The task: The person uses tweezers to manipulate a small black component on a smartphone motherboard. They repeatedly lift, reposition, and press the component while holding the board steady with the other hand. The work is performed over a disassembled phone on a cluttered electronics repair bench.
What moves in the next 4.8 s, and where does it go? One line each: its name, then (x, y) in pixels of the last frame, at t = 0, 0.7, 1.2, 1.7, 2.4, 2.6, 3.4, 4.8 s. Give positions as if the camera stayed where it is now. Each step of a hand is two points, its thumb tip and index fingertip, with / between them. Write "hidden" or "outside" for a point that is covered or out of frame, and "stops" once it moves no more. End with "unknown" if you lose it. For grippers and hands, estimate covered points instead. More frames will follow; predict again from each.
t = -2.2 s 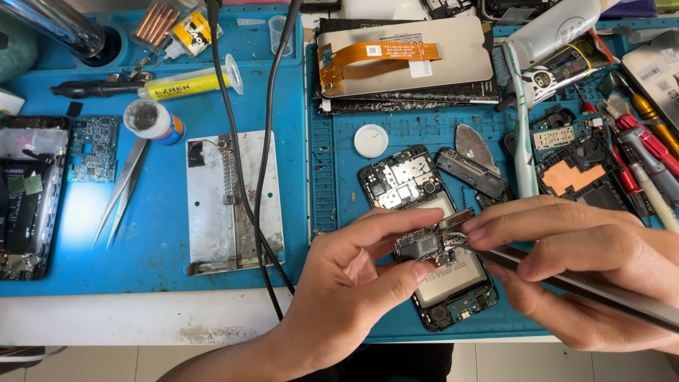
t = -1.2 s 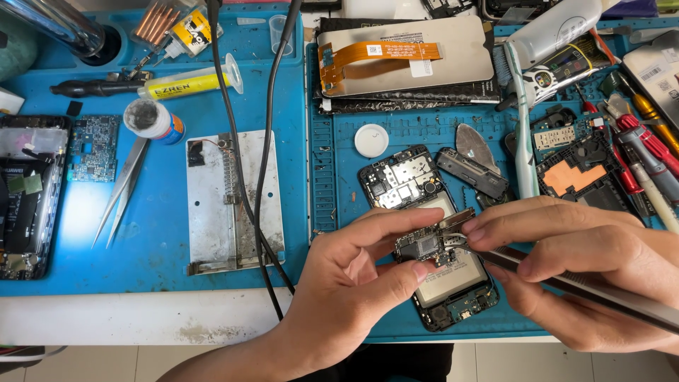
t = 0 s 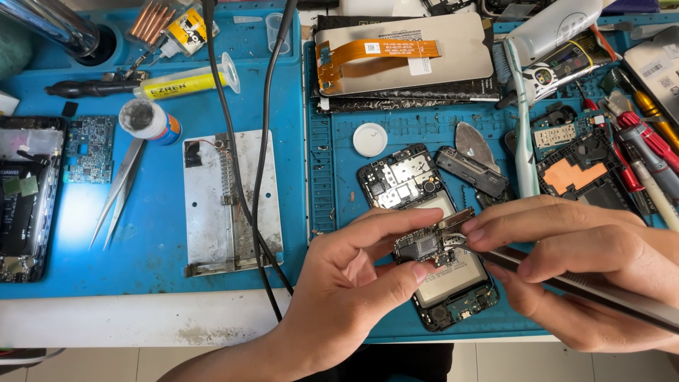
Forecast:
small smartphone motherboard: (433, 241) (433, 241) (433, 241) (433, 240) (409, 225) (414, 220) (427, 228) (427, 229)
left hand: (427, 270)/(436, 216) (426, 268)/(435, 216) (425, 268)/(436, 217) (427, 271)/(436, 217) (407, 240)/(415, 217) (417, 246)/(423, 217) (427, 264)/(433, 220) (424, 264)/(431, 227)

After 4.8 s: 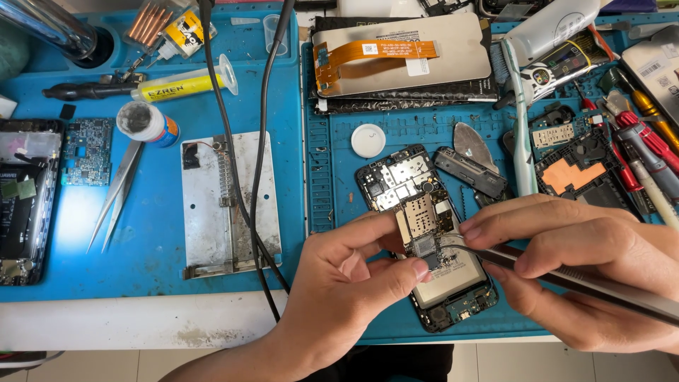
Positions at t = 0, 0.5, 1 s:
small smartphone motherboard: (425, 230) (424, 229) (447, 260)
curved-tip metal tweezers: (573, 279) (585, 273) (569, 230)
left hand: (423, 265)/(430, 228) (421, 264)/(428, 223) (428, 314)/(429, 226)
right hand: (502, 278)/(520, 263) (518, 278)/(549, 264) (471, 288)/(537, 276)

